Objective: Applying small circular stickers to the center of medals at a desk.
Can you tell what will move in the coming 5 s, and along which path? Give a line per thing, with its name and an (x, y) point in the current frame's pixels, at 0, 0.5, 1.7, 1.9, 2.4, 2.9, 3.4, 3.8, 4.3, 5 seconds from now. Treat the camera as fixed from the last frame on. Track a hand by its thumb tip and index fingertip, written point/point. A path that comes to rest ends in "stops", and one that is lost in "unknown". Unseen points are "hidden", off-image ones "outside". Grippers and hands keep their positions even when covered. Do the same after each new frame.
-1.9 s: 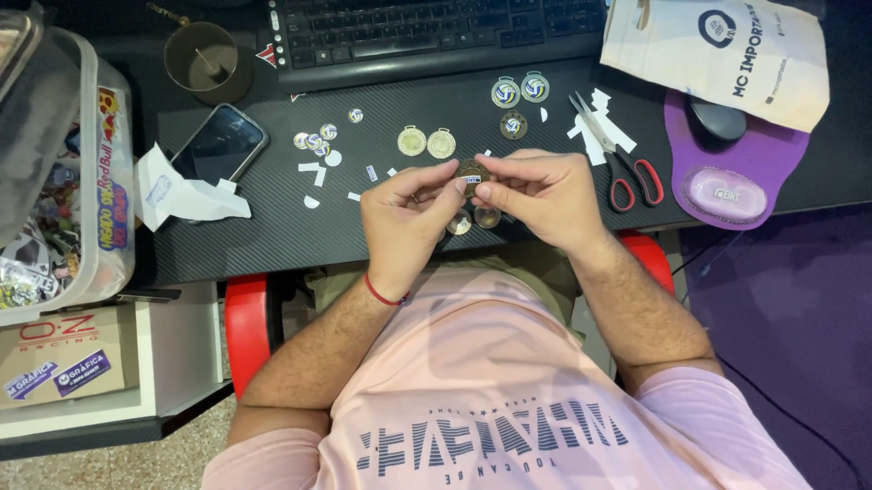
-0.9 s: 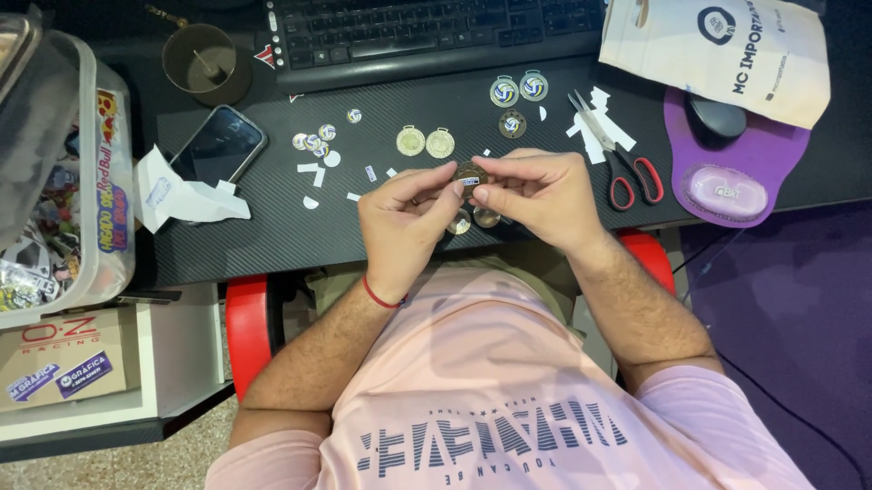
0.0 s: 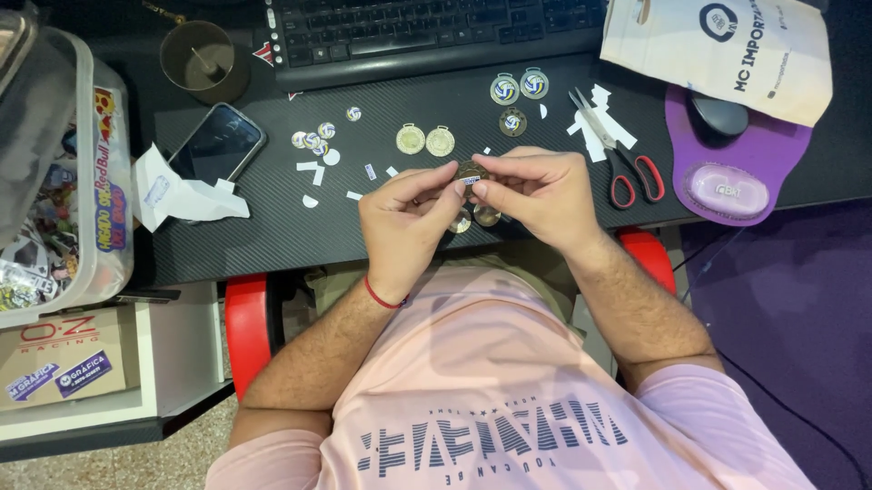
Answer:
bronze medal with sticker: (470, 176) (472, 176) (486, 164) (485, 165) (479, 167) (472, 172) (478, 169) (480, 172) (488, 180) (475, 175)
left hand: (458, 185)/(449, 162) (460, 187)/(453, 164) (479, 194)/(473, 162) (475, 193)/(467, 159) (480, 199)/(480, 183) (471, 187)/(465, 182) (474, 190)/(475, 176) (480, 198)/(486, 189) (475, 196)/(471, 183) (466, 176)/(466, 162)
right hand: (476, 190)/(479, 157) (477, 185)/(477, 171) (481, 180)/(497, 167) (481, 180)/(496, 168) (483, 179)/(497, 167) (470, 186)/(479, 172) (475, 181)/(487, 168) (482, 177)/(492, 167) (479, 186)/(489, 174) (472, 188)/(477, 175)

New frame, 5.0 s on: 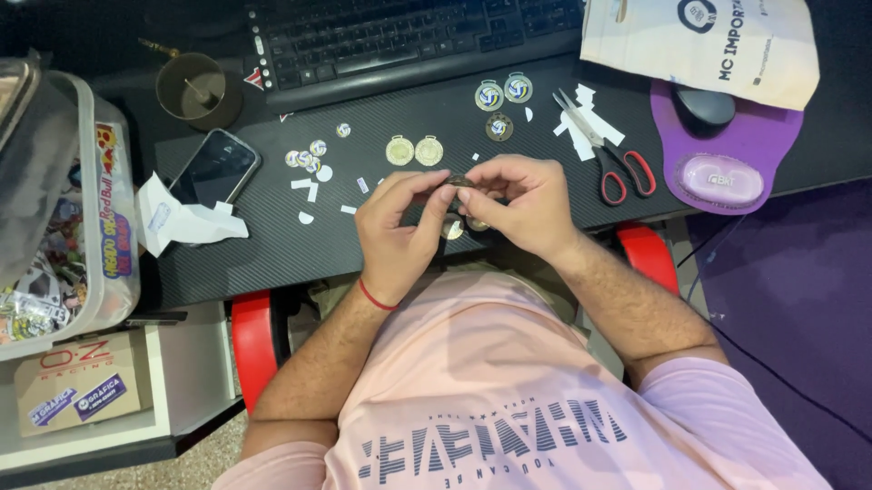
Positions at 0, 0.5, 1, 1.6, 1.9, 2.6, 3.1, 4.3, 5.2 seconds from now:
bronze medal with sticker: (461, 182) (455, 179) (451, 178) (454, 176) (564, 82) (527, 118) (555, 97) hidden (495, 126)
silver medal with volleyball sticker: (489, 95) (489, 95) (489, 95) (489, 95) (489, 95) (489, 95) (489, 95) (387, 107) (389, 110)
left hand: (450, 184)/(449, 171) (417, 172)/(437, 155) (445, 185)/(446, 174) (443, 186)/(439, 171) (447, 182)/(469, 158) (569, 215)/(523, 160) (532, 177)/(538, 162) (423, 155)/(400, 117) (385, 156)/(359, 122)
right hand: (460, 195)/(465, 182) (468, 182)/(464, 170) (461, 185)/(454, 167) (459, 180)/(465, 171) (566, 88)/(571, 66) (534, 121)/(534, 111) (558, 100)/(554, 98) (448, 114)/(445, 107) (501, 142)/(497, 127)

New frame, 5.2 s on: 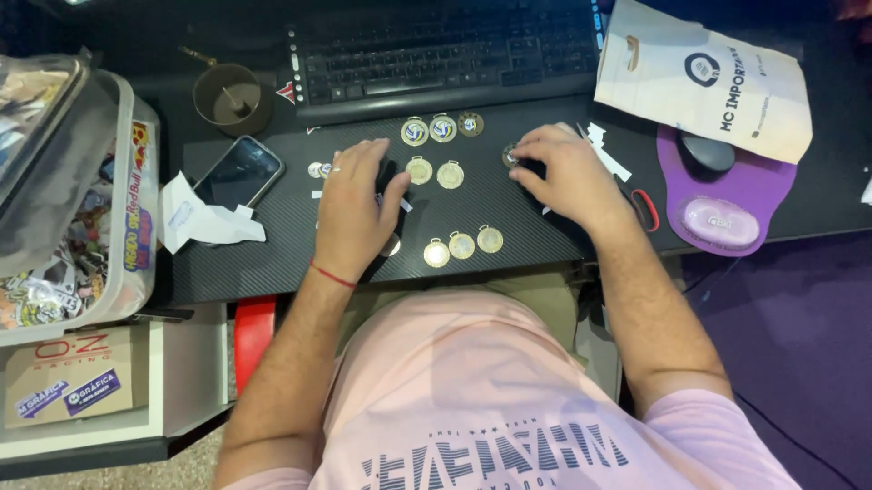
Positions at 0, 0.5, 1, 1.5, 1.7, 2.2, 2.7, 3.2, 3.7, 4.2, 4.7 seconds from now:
bronze medal with sticker: (512, 157) (501, 126) stops
small round volleyball sticker: hidden hidden hidden (325, 174) (325, 174) (325, 174) (325, 174) (325, 174) (321, 176) (424, 237) (449, 245)
left hand: (408, 176)/(386, 143) (380, 182)/(371, 161) (337, 187)/(341, 169) (307, 194)/(304, 177) (313, 198)/(311, 193) (289, 203)/(273, 202) (299, 194)/(307, 181) (322, 175)/(324, 159) (321, 176)/(318, 172) (420, 237)/(418, 228) (439, 264)/(431, 239)
right hand: (516, 172)/(514, 158) (500, 137)/(503, 116) (503, 147)/(480, 139) (541, 133)/(518, 112) (589, 173)/(592, 142) (616, 206)/(633, 194) (615, 201)/(625, 187) (610, 200)/(624, 158) (609, 186)/(607, 155) (492, 220)/(484, 209) (457, 247)/(448, 228)

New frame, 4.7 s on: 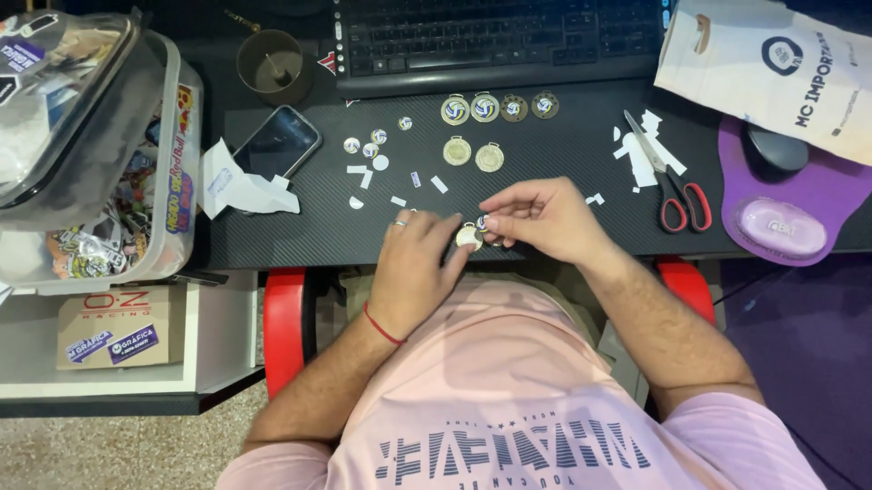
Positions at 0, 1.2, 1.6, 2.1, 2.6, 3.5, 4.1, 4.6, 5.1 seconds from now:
gold medal: (469, 238) (482, 211) (490, 205) (485, 202) (486, 204) (486, 206) (544, 161) (510, 193) (474, 215)
gold medal: (417, 221) (417, 221) (417, 221) (417, 221) (417, 221) (417, 221) (417, 221) (436, 205) (440, 204)
small round volleyball sticker: (484, 223) (531, 202) (492, 210) (486, 206) (486, 206) (485, 211) (545, 161) (510, 193) (473, 215)
left hand: (469, 244)/(462, 217) (483, 216)/(479, 200) (478, 210)/(485, 187) (478, 211)/(477, 186) (475, 209)/(477, 186) (475, 211)/(477, 188) (359, 198)/(360, 178) (452, 226)/(452, 218) (464, 217)/(468, 210)
right hand: (489, 227)/(481, 207) (533, 198)/(530, 188) (501, 213)/(497, 186) (495, 212)/(494, 190) (498, 211)/(495, 195) (493, 217)/(492, 195) (552, 165)/(557, 153) (516, 199)/(520, 185) (482, 226)/(477, 211)

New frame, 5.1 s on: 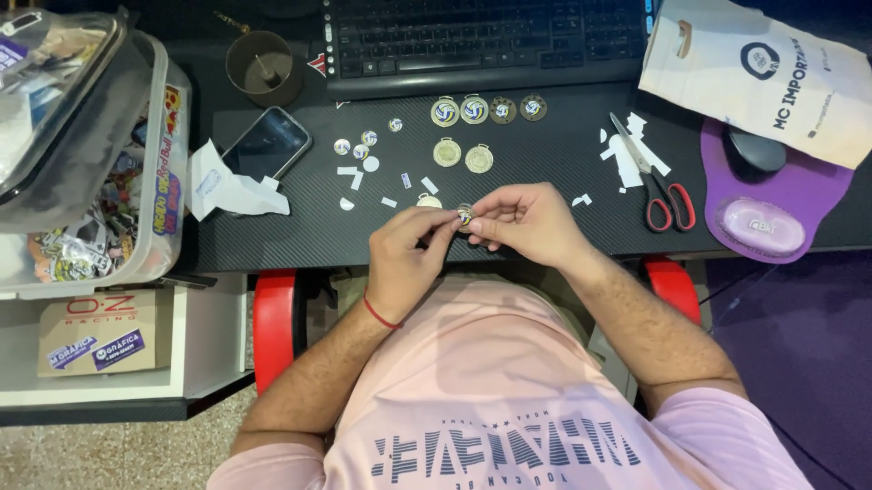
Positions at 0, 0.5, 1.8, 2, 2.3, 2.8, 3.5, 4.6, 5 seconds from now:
gold medal: (465, 216) (449, 235) stops
small round volleyball sticker: (463, 216) (444, 210) hidden hidden hidden hidden (449, 257) (465, 231) (459, 220)
left hand: (454, 219)/(458, 212) (435, 214)/(439, 201) (434, 287)/(442, 279) (439, 286)/(445, 276) (439, 290)/(449, 274) (435, 292)/(449, 270) (439, 284)/(456, 266) (462, 243)/(460, 235) (453, 224)/(456, 216)
right hand: (473, 228)/(468, 213) (461, 239)/(452, 223) (440, 284)/(434, 271) (442, 280)/(437, 267) (445, 276)/(441, 263) (446, 274)/(440, 261) (452, 268)/(446, 257) (469, 237)/(468, 233) (465, 253)/(468, 220)

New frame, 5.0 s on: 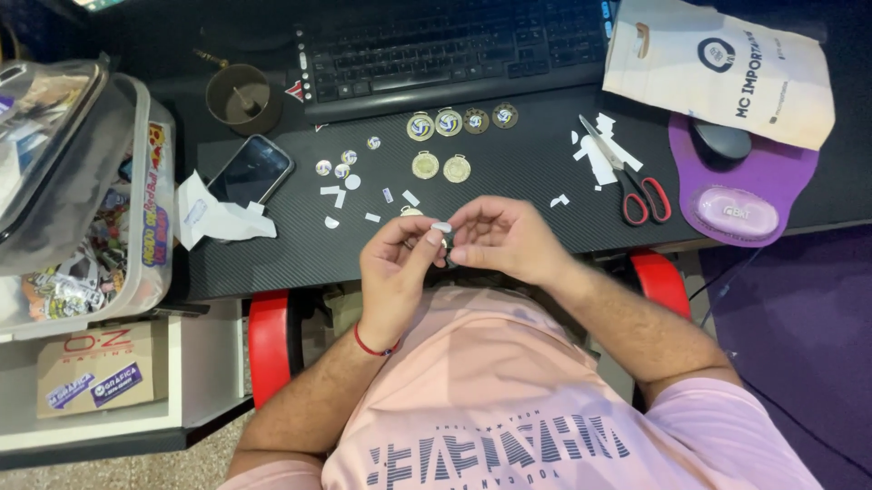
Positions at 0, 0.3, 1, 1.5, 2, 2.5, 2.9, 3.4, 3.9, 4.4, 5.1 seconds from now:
small round volleyball sticker: (441, 226) (452, 219) (576, 160) (580, 163) (581, 164) (580, 164) (538, 185) (508, 223) (473, 266) (470, 235) (470, 214)
red and black scissors: (621, 170) (619, 163) (626, 198) (598, 217) (598, 218) (616, 212) (618, 171) (617, 161) stops
left hand: (435, 230)/(438, 222) (447, 225)/(449, 219) (572, 165)/(573, 147) (573, 170)/(569, 149) (580, 168)/(573, 152) (577, 166)/(571, 147) (531, 191)/(530, 162) (472, 285)/(507, 256) (452, 289)/(466, 273) (413, 232)/(392, 211) (413, 233)/(401, 214)
right hand: (450, 258)/(451, 226) (621, 164)/(624, 163) (624, 231)/(634, 191) (592, 257)/(597, 235) (592, 260)/(598, 239) (604, 245)/(614, 219) (632, 201)/(631, 185) (541, 212)/(535, 202) (482, 268)/(476, 267) (479, 221)/(480, 226) (474, 225)/(470, 197)

